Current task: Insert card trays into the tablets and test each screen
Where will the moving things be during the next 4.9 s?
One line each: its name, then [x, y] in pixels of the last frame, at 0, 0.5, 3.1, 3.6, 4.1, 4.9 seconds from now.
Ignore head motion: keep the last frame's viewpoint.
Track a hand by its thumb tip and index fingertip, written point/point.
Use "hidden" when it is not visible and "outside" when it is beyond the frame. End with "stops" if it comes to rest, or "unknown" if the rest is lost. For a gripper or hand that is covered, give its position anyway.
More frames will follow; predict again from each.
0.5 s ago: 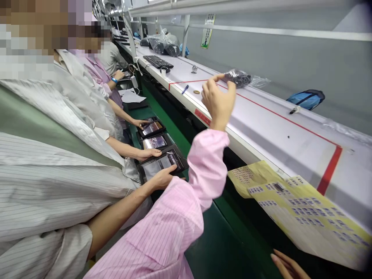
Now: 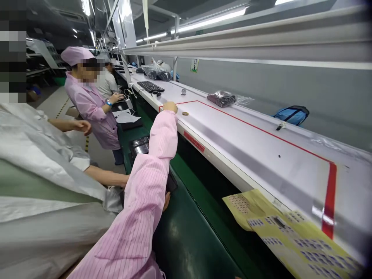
blue pen: [179, 101] [187, 84] hidden hidden hidden hidden
black tablet on foam pad: hidden hidden [175, 243] [183, 257] [192, 276] outside
left hand: [178, 106]/[176, 104] [189, 86]/[186, 89] unknown

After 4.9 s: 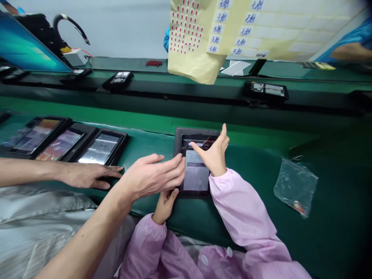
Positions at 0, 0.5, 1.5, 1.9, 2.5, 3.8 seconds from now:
black tablet on foam pad: [196, 163] [198, 165] [205, 165] [211, 167] [211, 166] [249, 130]
left hand: [166, 161]/[178, 160] [181, 193]/[185, 180] [184, 187]/[176, 173] [185, 188]/[178, 172] [186, 188]/[181, 171] [199, 146]/[195, 135]
right hand: [192, 143]/[225, 123] [193, 144]/[225, 123] [223, 167]/[231, 150] [213, 188]/[226, 164] [213, 187]/[228, 163] [212, 182]/[218, 166]

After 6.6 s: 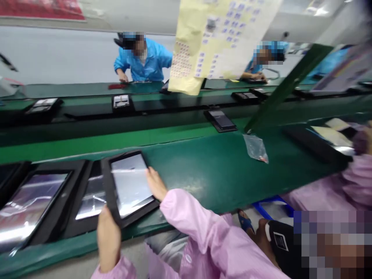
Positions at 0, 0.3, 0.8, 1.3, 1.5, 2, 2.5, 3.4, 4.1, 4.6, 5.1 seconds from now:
black tablet on foam pad: [131, 184] [186, 179] [194, 180] stops
left hand: [109, 208]/[114, 199] [175, 196]/[172, 187] [174, 163]/[171, 156] [175, 166]/[172, 156] [173, 161]/[173, 153] [175, 158]/[178, 157] stops
right hand: [146, 168]/[148, 167] [199, 169]/[195, 165] [203, 165]/[200, 160] [204, 166]/[200, 163] [207, 168]/[203, 161] [204, 184]/[195, 179] [196, 163]/[191, 156] [208, 191]/[201, 191] [191, 179]/[187, 164] [190, 213]/[189, 187] [191, 204]/[190, 187]

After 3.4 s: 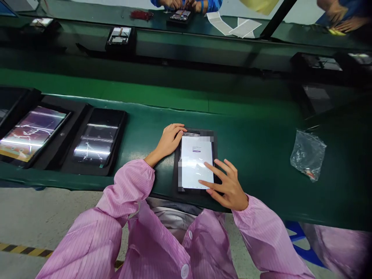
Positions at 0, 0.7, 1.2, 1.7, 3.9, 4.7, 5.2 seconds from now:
right hand: [208, 185]/[199, 181] [192, 164]/[194, 144] [177, 198]/[187, 171] [181, 192]/[188, 172] [227, 151]/[230, 132] [215, 178]/[216, 162] [209, 170]/[202, 166]

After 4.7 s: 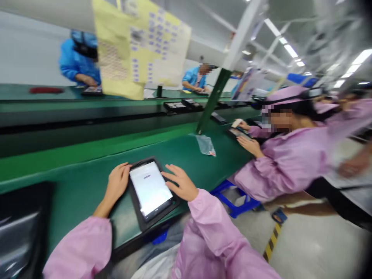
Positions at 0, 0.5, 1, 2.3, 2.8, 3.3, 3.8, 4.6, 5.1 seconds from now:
left hand: [128, 169]/[132, 168] [125, 168]/[131, 168] [126, 168]/[131, 168] [126, 172]/[130, 168] [126, 172]/[130, 168] [126, 174]/[129, 169] stops
right hand: [165, 185]/[162, 174] [161, 183]/[156, 185] [167, 176]/[161, 169] [179, 169]/[174, 166] stops

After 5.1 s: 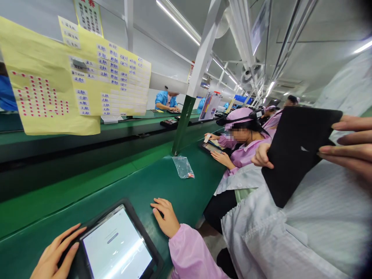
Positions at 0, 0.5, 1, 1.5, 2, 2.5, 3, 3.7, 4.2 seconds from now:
black tablet on foam pad: [117, 248] [117, 248] [117, 248] [117, 248] [117, 248] [117, 248] [118, 260] [116, 255] [123, 264]
clear plastic bag with small red parts: [183, 167] [183, 167] [183, 167] [183, 167] [183, 167] [183, 167] [183, 167] [183, 167] [168, 191]
left hand: [77, 245]/[85, 229] [79, 243]/[85, 230] [78, 242]/[85, 229] [78, 243]/[84, 230] [78, 244]/[85, 230] [78, 244]/[84, 230] [77, 259]/[83, 244] [101, 233]/[92, 222] [113, 239]/[111, 242]
right hand: [154, 209]/[149, 205] [154, 210]/[149, 205] [154, 211]/[149, 206] [154, 211]/[149, 206] [154, 211]/[149, 206] [154, 211]/[150, 206] [133, 225]/[130, 213] [153, 227]/[140, 211] [155, 182]/[158, 181]

